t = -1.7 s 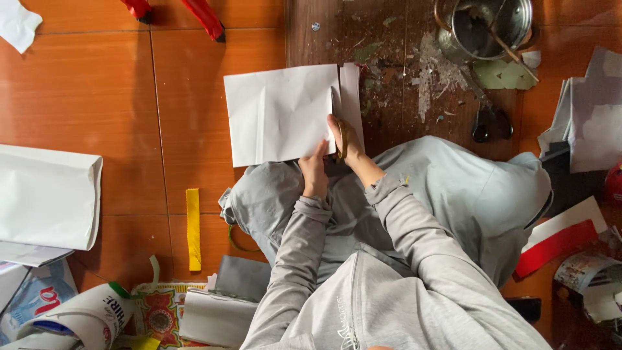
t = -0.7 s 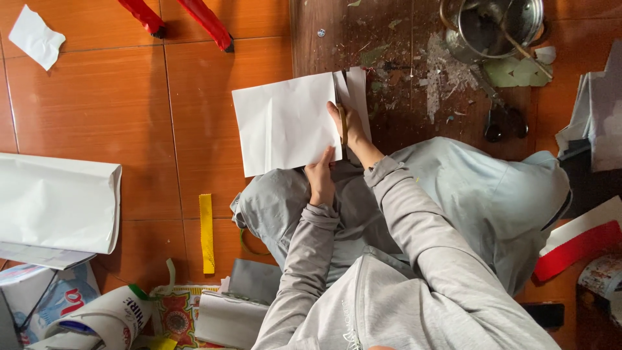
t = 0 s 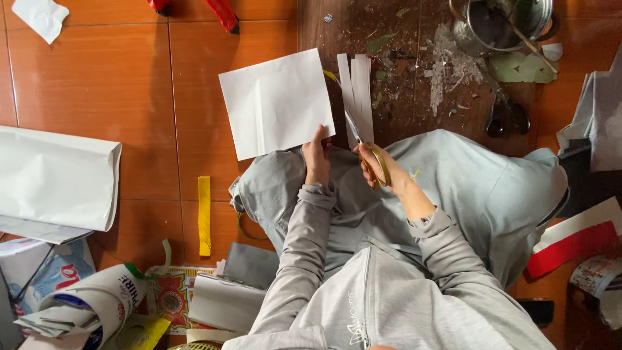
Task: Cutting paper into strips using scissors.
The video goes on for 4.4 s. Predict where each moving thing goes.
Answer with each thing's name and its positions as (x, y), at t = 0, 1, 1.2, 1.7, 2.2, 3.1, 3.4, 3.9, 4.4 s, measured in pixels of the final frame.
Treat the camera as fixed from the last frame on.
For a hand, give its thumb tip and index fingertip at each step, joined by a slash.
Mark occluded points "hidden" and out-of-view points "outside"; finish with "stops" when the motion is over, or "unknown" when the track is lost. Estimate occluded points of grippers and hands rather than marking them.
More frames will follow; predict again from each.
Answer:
white paper sheet: (277, 104) (284, 102) (285, 100) (287, 101) (292, 95) (295, 97) (294, 102) stops
gold-handled scissors: (364, 148) (350, 156) (349, 154) (348, 156) (347, 146) (347, 130) (346, 119) (343, 114) (341, 102)
left hand: (319, 126)/(322, 131) (329, 124)/(331, 126) (331, 125)/(332, 125) (333, 125)/(334, 128) (332, 125)/(335, 128) (332, 126)/(333, 127) (331, 130)/(330, 127) (331, 131)/(329, 127) (330, 132)/(330, 132)
right hand: (363, 144)/(355, 153) (341, 152)/(343, 160) (342, 151)/(343, 159) (339, 156)/(345, 160) (340, 141)/(337, 151) (340, 122)/(336, 132) (339, 113)/(334, 121) (335, 105)/(332, 113) (330, 93)/(331, 101)

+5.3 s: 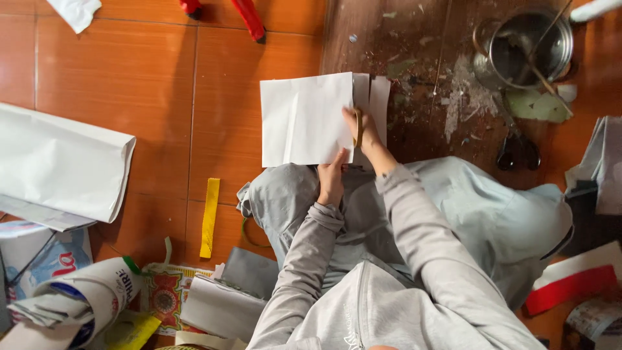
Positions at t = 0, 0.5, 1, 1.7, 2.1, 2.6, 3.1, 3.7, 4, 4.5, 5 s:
white paper sheet: (307, 120) (306, 104) (193, 174) (137, 198) (149, 199) stops
gold-handled scissors: (357, 115) (359, 161) (376, 150) (385, 169) (404, 163) (404, 158) (403, 157) (406, 159) (394, 208) (373, 271) (361, 270)
white paper strip: (362, 102) (362, 102) (362, 102) (362, 102) (362, 102) (362, 102) (351, 110) (340, 180) (326, 223) (324, 263) (321, 255)
left hand: (342, 150)/(344, 152) (279, 148)/(284, 137) (181, 201)/(183, 188) (135, 226)/(114, 233) (298, 129)/(295, 116) (350, 73)/(349, 50) (348, 66)/(348, 59) (304, 161)/(299, 155) (314, 200)/(294, 187) (312, 248)/(301, 214) (318, 240)/(309, 206)
right hand: (346, 110)/(347, 120) (343, 161)/(341, 153) (368, 149)/(365, 146) (374, 165)/(376, 168) (390, 165)/(389, 163) (392, 153)/(391, 153) (392, 153)/(392, 149) (395, 162)/(394, 155) (387, 216)/(379, 197) (400, 295)/(348, 255) (391, 296)/(344, 260)

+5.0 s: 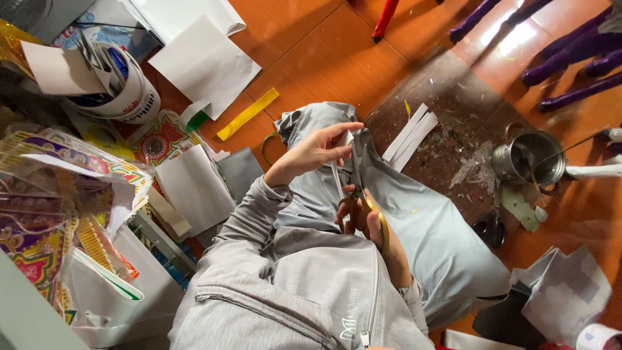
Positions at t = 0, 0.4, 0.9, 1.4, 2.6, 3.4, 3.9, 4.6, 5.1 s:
gold-handled scissors: (362, 194) (357, 196) (362, 195) (368, 194) (447, 196) (375, 196) (348, 185) stops
white paper strip: (339, 165) (326, 161) (326, 165) (320, 184) (379, 192) (349, 124) (326, 115) (334, 123) (336, 131)
left hand: (350, 150)/(362, 126) (343, 153)/(356, 127) (346, 165)/(361, 145) (364, 166)/(350, 177) (345, 191)/(345, 196) (359, 127)/(364, 137) (326, 103)/(340, 103) (333, 110)/(345, 111) (332, 110)/(346, 113)
right hand: (379, 217)/(345, 189) (379, 210)/(343, 191) (385, 206)/(344, 188) (394, 197)/(349, 195) (415, 194)/(440, 179) (381, 195)/(373, 180) (338, 195)/(338, 175) (336, 186)/(339, 180) (341, 188)/(342, 178)

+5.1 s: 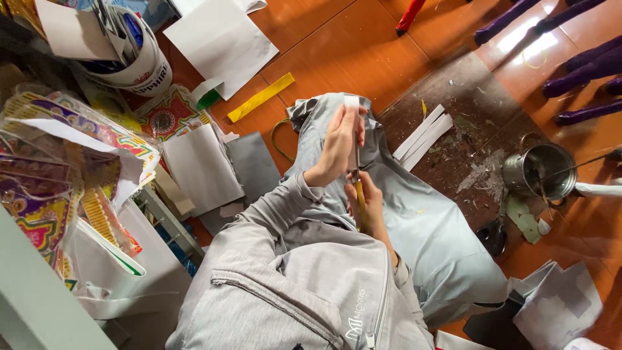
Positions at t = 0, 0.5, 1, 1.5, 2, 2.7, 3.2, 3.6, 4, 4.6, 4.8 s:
gold-handled scissors: (358, 181) (355, 185) (354, 181) (352, 188) (358, 187) (365, 188) (368, 188) (396, 188) (356, 182) stops
white paper strip: (353, 128) (344, 113) (344, 124) (343, 142) (351, 157) (360, 173) (367, 171) (388, 162) (349, 117) (350, 102) (354, 104)
left hand: (350, 106)/(363, 111) (341, 98)/(355, 103) (342, 101)/(355, 107) (337, 99)/(349, 103) (342, 108)/(358, 112) (367, 135)/(365, 138) (370, 142)/(369, 145) (371, 172)/(371, 175) (352, 100)/(364, 114) (351, 106)/(363, 113) (354, 107)/(365, 115)
right hand: (347, 186)/(349, 176) (342, 183)/(344, 179) (345, 181)/(345, 180) (340, 187)/(343, 180) (343, 186)/(346, 180) (351, 186)/(356, 178) (352, 184)/(359, 175) (393, 182)/(381, 170) (360, 193)/(348, 174) (334, 188)/(342, 172) (339, 184)/(345, 169)

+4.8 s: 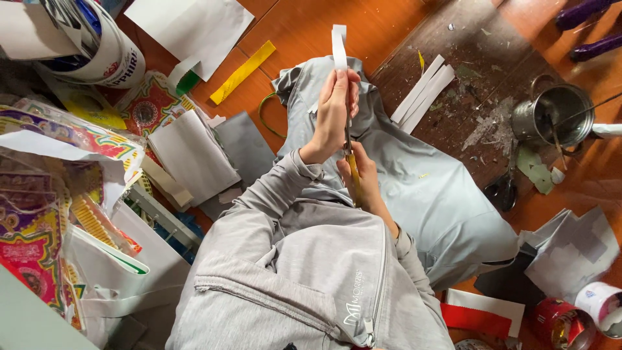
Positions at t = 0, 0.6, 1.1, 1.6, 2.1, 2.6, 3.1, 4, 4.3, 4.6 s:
gold-handled scissors: (351, 156) (352, 154) (356, 161) (359, 166) (369, 159) (373, 152) (365, 159) (369, 154) stops
white paper strip: (341, 68) (343, 90) (339, 99) (344, 111) (363, 122) (374, 133) (363, 137) (362, 153) stops
left hand: (341, 71)/(355, 79) (340, 68)/(353, 82) (342, 70)/(353, 81) (343, 69)/(355, 80) (364, 80)/(372, 91) (374, 105)/(374, 104) (362, 92)/(362, 93) (366, 108)/(367, 110) stops
right hand: (337, 159)/(342, 142) (338, 157)/(343, 153) (343, 158)/(345, 149) (344, 158)/(346, 155) (353, 155)/(356, 151) (360, 155)/(364, 143) (352, 160)/(357, 151) (356, 155)/(358, 149) stops

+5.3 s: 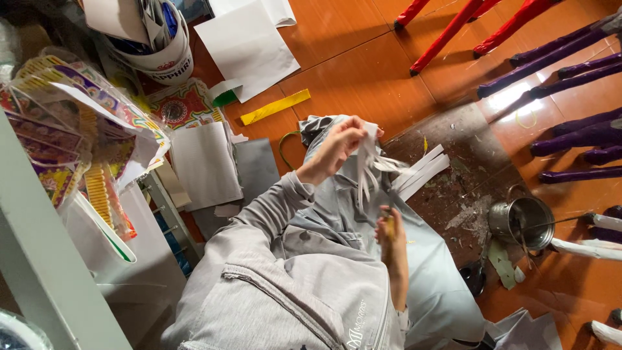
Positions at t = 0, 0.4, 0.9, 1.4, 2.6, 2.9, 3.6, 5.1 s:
gold-handled scissors: (389, 220) (428, 211) (440, 206) (426, 243) (391, 238) (409, 238) (413, 237) (402, 211)
white paper strip: (367, 160) (395, 212) (376, 141) (313, 111) (308, 106) stops
bunch of white paper strips: (421, 172) (421, 172) (421, 172) (421, 172) (436, 168) (430, 175) (431, 175) (381, 209)
left hand: (366, 135)/(367, 134) (401, 216)/(395, 218) (347, 152)/(358, 151) (318, 114)/(314, 103) (409, 199)/(419, 177) (430, 165)/(443, 151) (435, 171)/(442, 164) (398, 191)/(408, 192)
right hand: (375, 221)/(381, 205) (408, 216)/(418, 202) (423, 204)/(434, 194) (415, 239)/(417, 232) (381, 233)/(388, 229) (400, 232)/(403, 230) (408, 230)/(405, 229) (386, 211)/(399, 205)

